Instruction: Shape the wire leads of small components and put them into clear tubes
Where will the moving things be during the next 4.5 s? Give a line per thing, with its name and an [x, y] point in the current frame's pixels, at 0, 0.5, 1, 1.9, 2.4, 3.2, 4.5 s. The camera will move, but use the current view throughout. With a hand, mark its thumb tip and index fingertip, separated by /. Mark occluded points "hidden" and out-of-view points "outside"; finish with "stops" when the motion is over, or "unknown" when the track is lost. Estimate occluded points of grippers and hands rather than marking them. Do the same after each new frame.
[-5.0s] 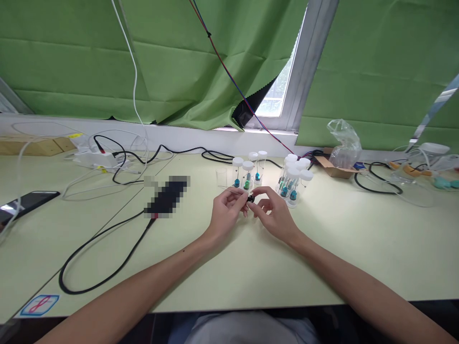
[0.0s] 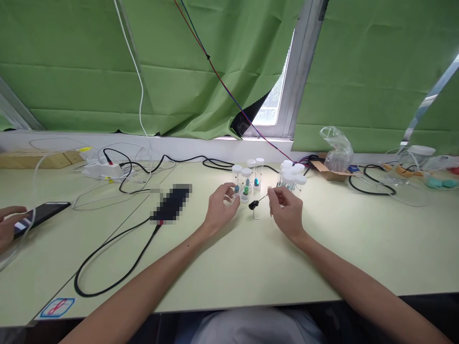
small black component with wire leads: [254, 204] [261, 196] [252, 205] [245, 208] [245, 207] [244, 209] [244, 211]
clear plastic tube: [231, 195] [245, 200] [246, 207] stops
left hand: [238, 197]/[237, 188] [241, 209]/[248, 198] [245, 214]/[253, 202] stops
right hand: [269, 191]/[270, 199] [282, 183]/[280, 192] [270, 186]/[272, 198] [262, 192]/[267, 203] [264, 192]/[266, 199] [262, 192]/[268, 202] [261, 194]/[267, 204]

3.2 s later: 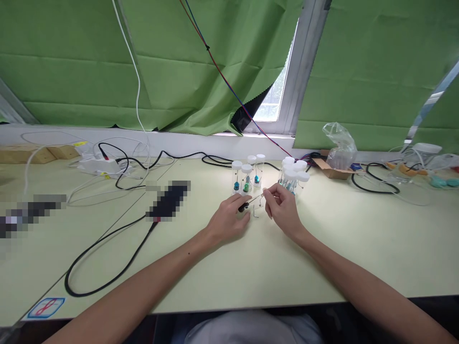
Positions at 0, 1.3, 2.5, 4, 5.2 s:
small black component with wire leads: [244, 206] [243, 208] [242, 211] [242, 219] [233, 201]
clear plastic tube: [245, 207] [244, 208] [247, 209] [249, 214] [239, 199]
left hand: [247, 212]/[253, 199] [247, 211]/[254, 198] [257, 213]/[258, 212] [262, 224]/[258, 225] [252, 199]/[248, 196]
right hand: [263, 190]/[268, 199] [261, 191]/[268, 202] [261, 191]/[258, 198] [263, 206]/[263, 206] [256, 196]/[258, 203]

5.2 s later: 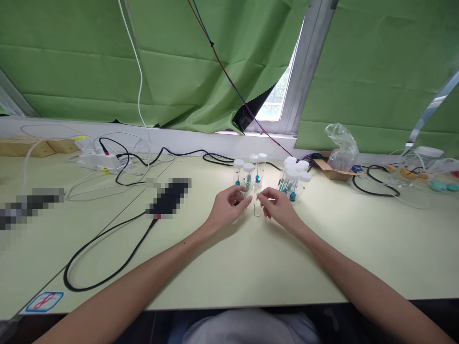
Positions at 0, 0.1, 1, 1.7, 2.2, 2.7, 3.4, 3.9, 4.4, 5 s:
thin L-shaped metal tool: [255, 211] [255, 211] hidden [263, 189] [259, 188] [254, 196] [256, 194] hidden hidden hidden
left hand: [253, 198]/[249, 195] [250, 195]/[245, 192] [247, 194]/[242, 191] [244, 198]/[243, 193] [243, 199]/[244, 193] [246, 202]/[247, 194] [252, 206]/[252, 199] [252, 197]/[246, 194] stops
right hand: [257, 195]/[259, 202] [254, 207]/[256, 207] [260, 209]/[260, 215] [263, 189]/[266, 196] [263, 188]/[264, 196] [263, 188]/[265, 198] [258, 191]/[263, 197] [314, 172]/[312, 174] [301, 181]/[300, 174] [296, 194]/[286, 187]

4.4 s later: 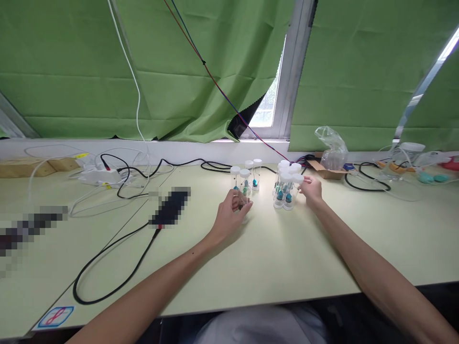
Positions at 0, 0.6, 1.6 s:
right hand: [297, 182]/[296, 176] [294, 195]/[284, 189] [286, 200]/[278, 188]

